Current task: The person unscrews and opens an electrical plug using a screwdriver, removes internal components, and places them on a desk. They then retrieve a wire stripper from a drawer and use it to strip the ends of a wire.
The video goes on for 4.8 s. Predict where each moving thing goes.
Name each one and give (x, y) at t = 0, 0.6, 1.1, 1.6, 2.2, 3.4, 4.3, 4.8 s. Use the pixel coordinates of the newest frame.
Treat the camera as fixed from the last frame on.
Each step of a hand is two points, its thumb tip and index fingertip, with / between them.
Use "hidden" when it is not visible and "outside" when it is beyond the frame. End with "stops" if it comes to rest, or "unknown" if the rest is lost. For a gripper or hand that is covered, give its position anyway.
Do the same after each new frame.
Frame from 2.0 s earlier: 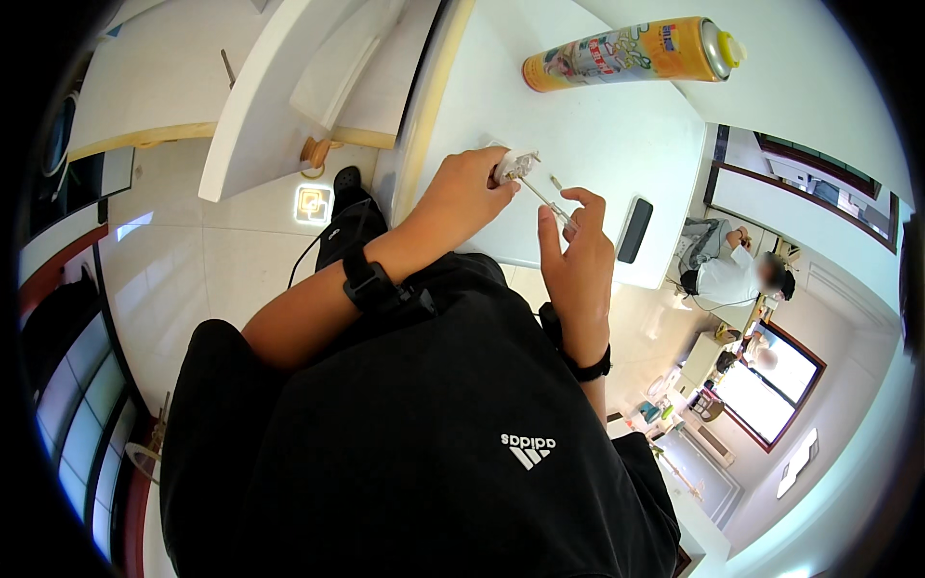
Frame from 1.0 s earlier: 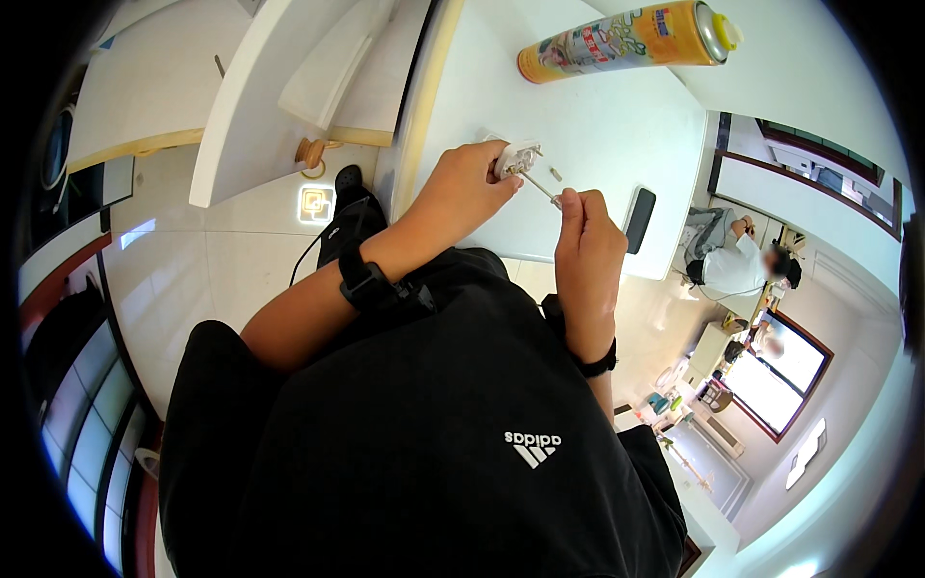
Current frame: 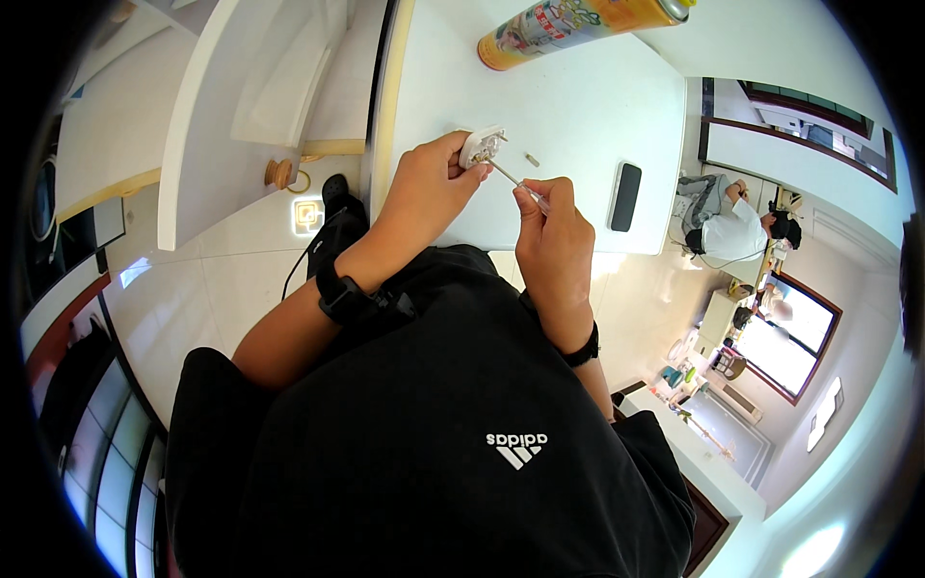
white plug base: (481, 146) (483, 141) (485, 141) (484, 138) (480, 117) (510, 279) (511, 223) (527, 193)
clear-handled screwdriver: (526, 191) (516, 188) (515, 188) (515, 186) (517, 164) (597, 238) (571, 252) (583, 194)
left hand: (480, 168)/(482, 153) (481, 160)/(482, 148) (477, 162)/(481, 147) (485, 155)/(482, 140) (484, 138)/(487, 123) (484, 256)/(516, 253) (527, 291)/(529, 156) (535, 246)/(534, 172)
right hand: (521, 192)/(537, 190) (510, 194)/(523, 204) (515, 196)/(522, 203) (513, 195)/(523, 197) (521, 177)/(525, 180) (551, 257)/(538, 235) (535, 239)/(546, 220) (552, 190)/(530, 189)

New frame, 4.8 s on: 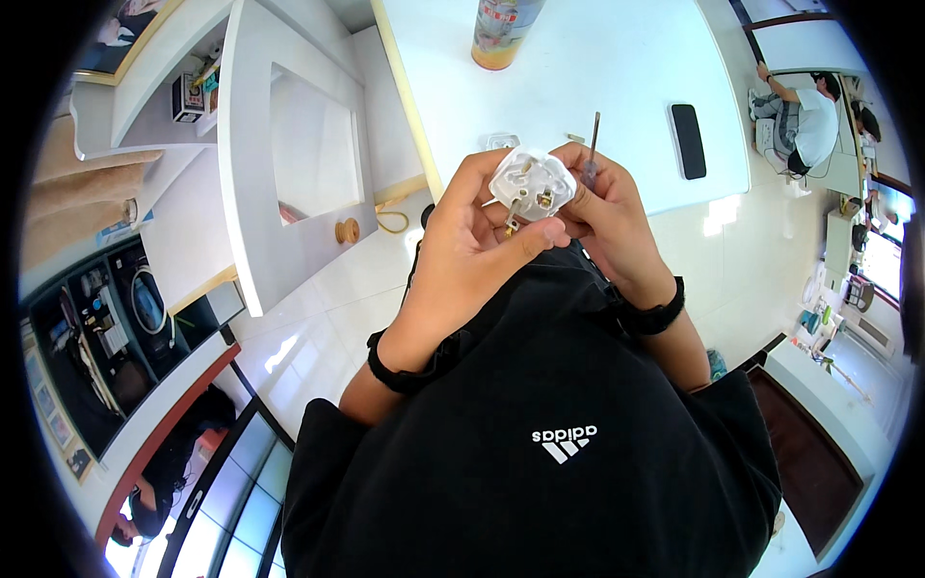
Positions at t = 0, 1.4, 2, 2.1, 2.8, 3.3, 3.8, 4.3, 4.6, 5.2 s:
white plug base: (532, 184) (547, 197) (541, 191) (541, 190) (543, 206) (549, 213) (543, 208) (540, 212) (542, 211) (532, 193)
clear-handled screwdriver: (591, 162) (611, 176) (592, 171) (589, 172) (612, 189) (636, 206) (641, 214) (637, 215) (633, 214) (610, 172)
left hand: (553, 231)/(530, 161) (559, 243)/(535, 148) (555, 244)/(526, 140) (552, 243)/(523, 137) (552, 253)/(529, 150) (533, 259)/(527, 165) (532, 255)/(522, 158) (525, 255)/(522, 165) (524, 251)/(525, 161) (543, 247)/(515, 146)
right hand: (555, 171)/(540, 176) (576, 195)/(551, 190) (563, 184)/(543, 183) (562, 189)/(542, 185) (567, 229)/(551, 185) (571, 248)/(568, 192) (571, 244)/(570, 187) (571, 248)/(575, 200) (567, 244)/(575, 202) (594, 181)/(547, 188)

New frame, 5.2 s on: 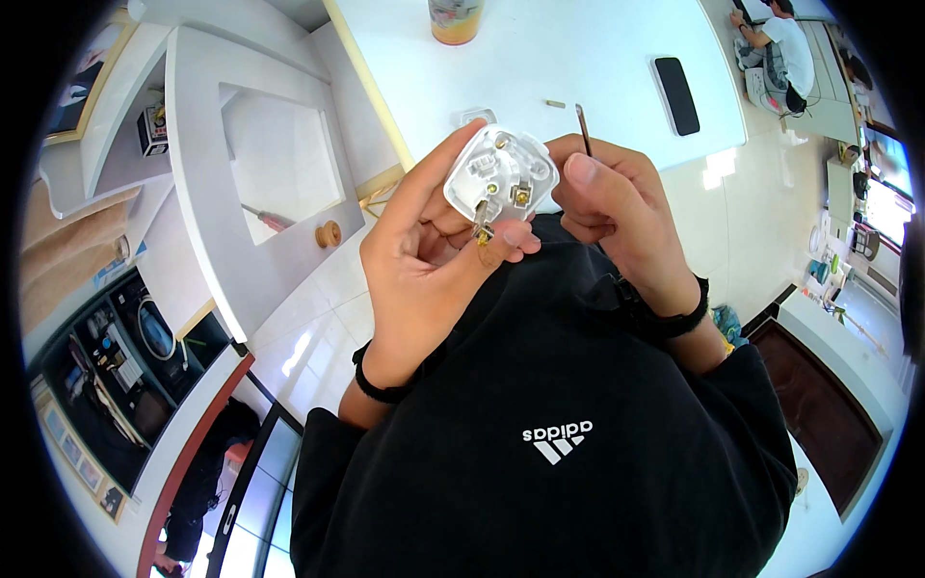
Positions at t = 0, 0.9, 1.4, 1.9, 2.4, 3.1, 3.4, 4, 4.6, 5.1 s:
white plug base: (500, 176) (499, 175) (501, 176) (497, 173) (504, 176) (499, 176) (500, 174) (512, 180) (528, 188) (526, 211)
clear-handled screwdriver: (587, 142) (583, 161) (584, 163) (588, 168) (583, 160) (592, 154) (625, 191) (590, 169) (580, 169) (601, 198)
left hand: (521, 235)/(474, 126) (516, 231)/(471, 122) (518, 233)/(473, 119) (514, 223)/(466, 113) (516, 226)/(474, 115) (516, 228)/(469, 120) (514, 220)/(473, 121) (521, 229)/(487, 129) (519, 231)/(503, 151) (543, 268)/(506, 171)
right hand: (569, 155)/(519, 167) (537, 190)/(521, 167) (539, 202)/(525, 167) (533, 232)/(525, 168) (526, 204)/(522, 165) (532, 188)/(530, 149) (535, 237)/(554, 173) (533, 238)/(521, 149) (523, 231)/(521, 171) (553, 242)/(528, 158)

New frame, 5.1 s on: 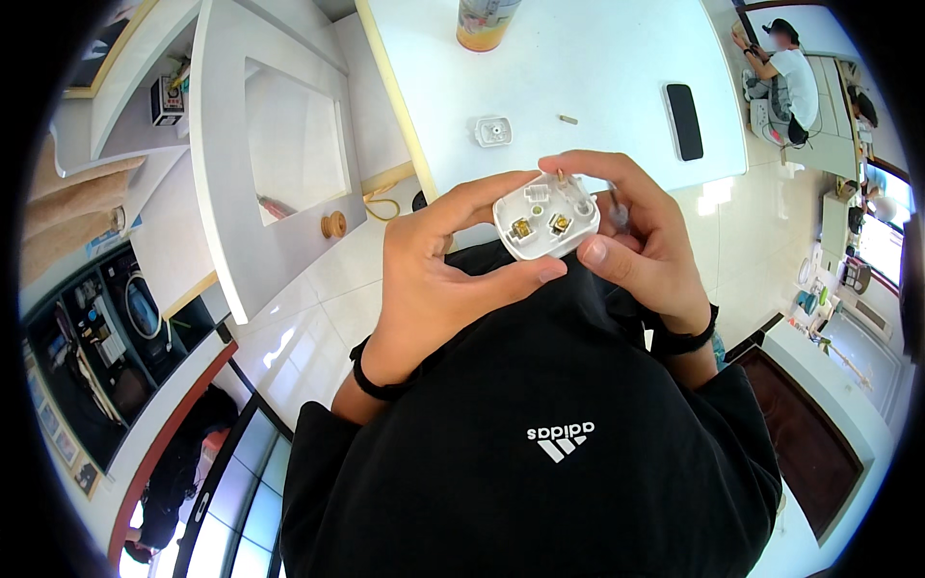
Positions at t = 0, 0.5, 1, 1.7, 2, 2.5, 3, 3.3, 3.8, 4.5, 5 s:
white plug base: (546, 215) (542, 184) (516, 202) (525, 219) (525, 223) (525, 228) (528, 226) (518, 239) (509, 258) (517, 250) (529, 247)
clear-handled screwdriver: (617, 210) (643, 203) (638, 184) (623, 198) (623, 205) (621, 210) (619, 207) (611, 212) (611, 231) (627, 215) (638, 224)
left hand: (557, 272)/(530, 176) (522, 202)/(536, 123) (485, 230)/(518, 123) (515, 266)/(526, 138) (520, 266)/(529, 140) (520, 276)/(531, 144) (530, 266)/(528, 144) (508, 270)/(534, 162) (448, 290)/(540, 166) (493, 296)/(524, 157) (520, 287)/(533, 159)
right hand: (570, 247)/(552, 166) (530, 245)/(585, 159) (646, 199)/(629, 154) (649, 222)/(634, 185) (648, 233)/(635, 196) (643, 235)/(633, 199) (648, 238)/(633, 203) (646, 237)/(623, 205) (647, 267)/(638, 224) (613, 243)/(629, 187) (613, 256)/(642, 199)

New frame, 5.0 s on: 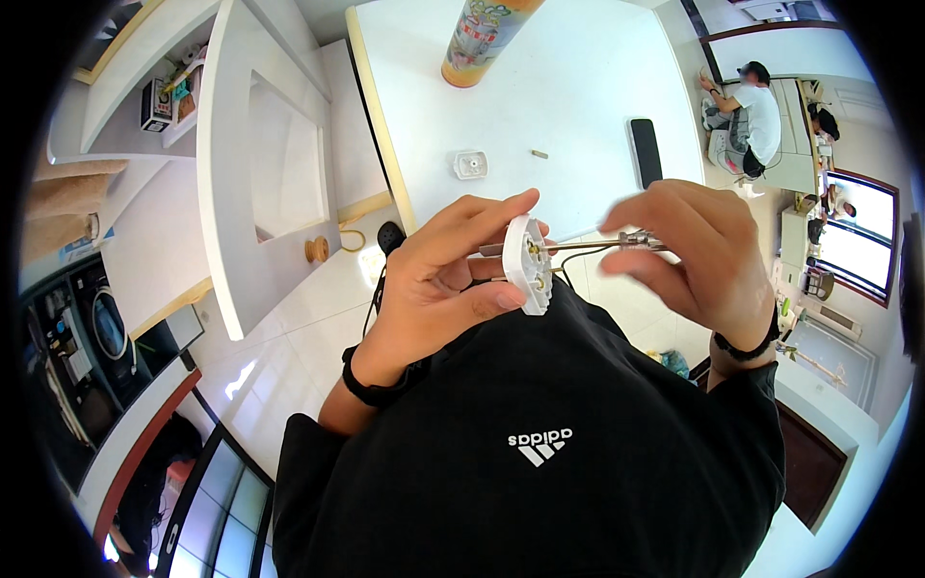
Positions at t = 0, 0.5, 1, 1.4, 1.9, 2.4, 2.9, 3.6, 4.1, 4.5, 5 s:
white plug base: (528, 264) (528, 260) (534, 257) (531, 254) (529, 257) (527, 258) (522, 254) (518, 269) (518, 269) (516, 262) (514, 241)
clear-handled screwdriver: (619, 243) (616, 241) (624, 232) (619, 232) (619, 237) (616, 241) (605, 245) (603, 253) (596, 257) (593, 253) (593, 236)
left hand: (527, 296)/(526, 189) (528, 294)/(531, 188) (533, 287)/(533, 184) (529, 282)/(533, 184) (531, 291)/(534, 187) (525, 287)/(529, 186) (526, 287)/(524, 185) (490, 289)/(529, 200) (505, 303)/(525, 205) (524, 290)/(524, 196) (527, 270)/(516, 186)
right hand: (598, 270)/(622, 221) (598, 264)/(618, 225) (607, 246)/(620, 214) (609, 258)/(615, 205) (607, 256)/(623, 209) (597, 266)/(620, 226) (593, 266)/(623, 233) (603, 267)/(609, 233) (597, 273)/(607, 240) (594, 258)/(605, 245) (584, 243)/(594, 235)

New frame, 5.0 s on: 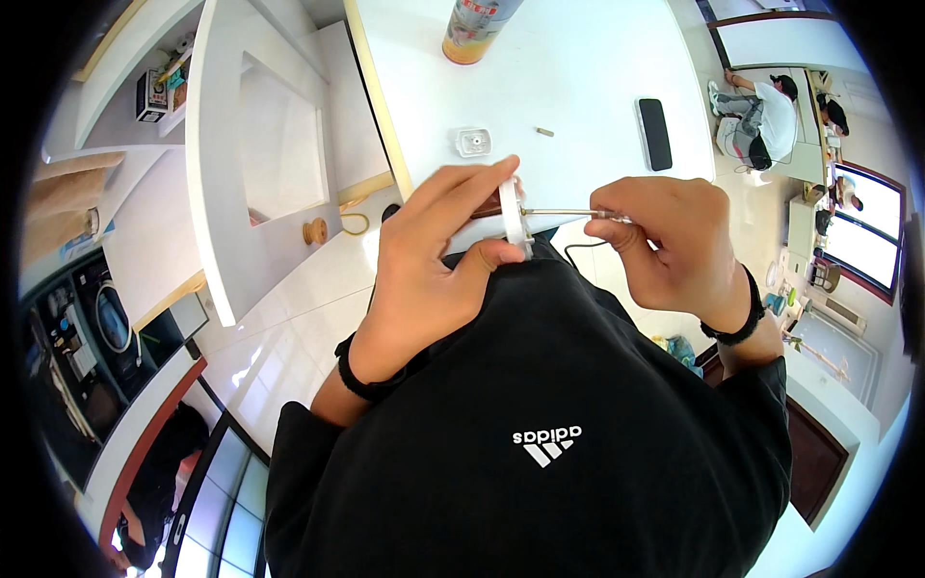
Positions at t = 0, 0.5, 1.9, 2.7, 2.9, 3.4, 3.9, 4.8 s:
white plug base: (516, 218) (506, 189) (522, 217) (445, 161) (463, 170) (494, 171) (509, 186) (498, 190)
clear-handled screwdriver: (600, 214) (608, 176) (606, 214) (557, 113) (539, 112) (639, 138) (622, 167) (598, 183)
small metal plug pin: (543, 131) (543, 131) (543, 131) (543, 131) (542, 128) (598, 143) (574, 170) (543, 169)
left hand: (530, 249)/(517, 160) (506, 220)/(507, 123) (530, 256)/(525, 149) (408, 156)/(442, 114) (426, 167)/(464, 121) (462, 168)/(490, 116) (483, 190)/(506, 129) (477, 226)/(481, 123)
right hand: (591, 221)/(602, 213) (594, 185)/(601, 175) (592, 229)/(602, 199) (548, 134)/(558, 122) (538, 131)/(544, 125) (577, 147)/(570, 132) (551, 189)/(552, 160) (620, 191)/(587, 151)

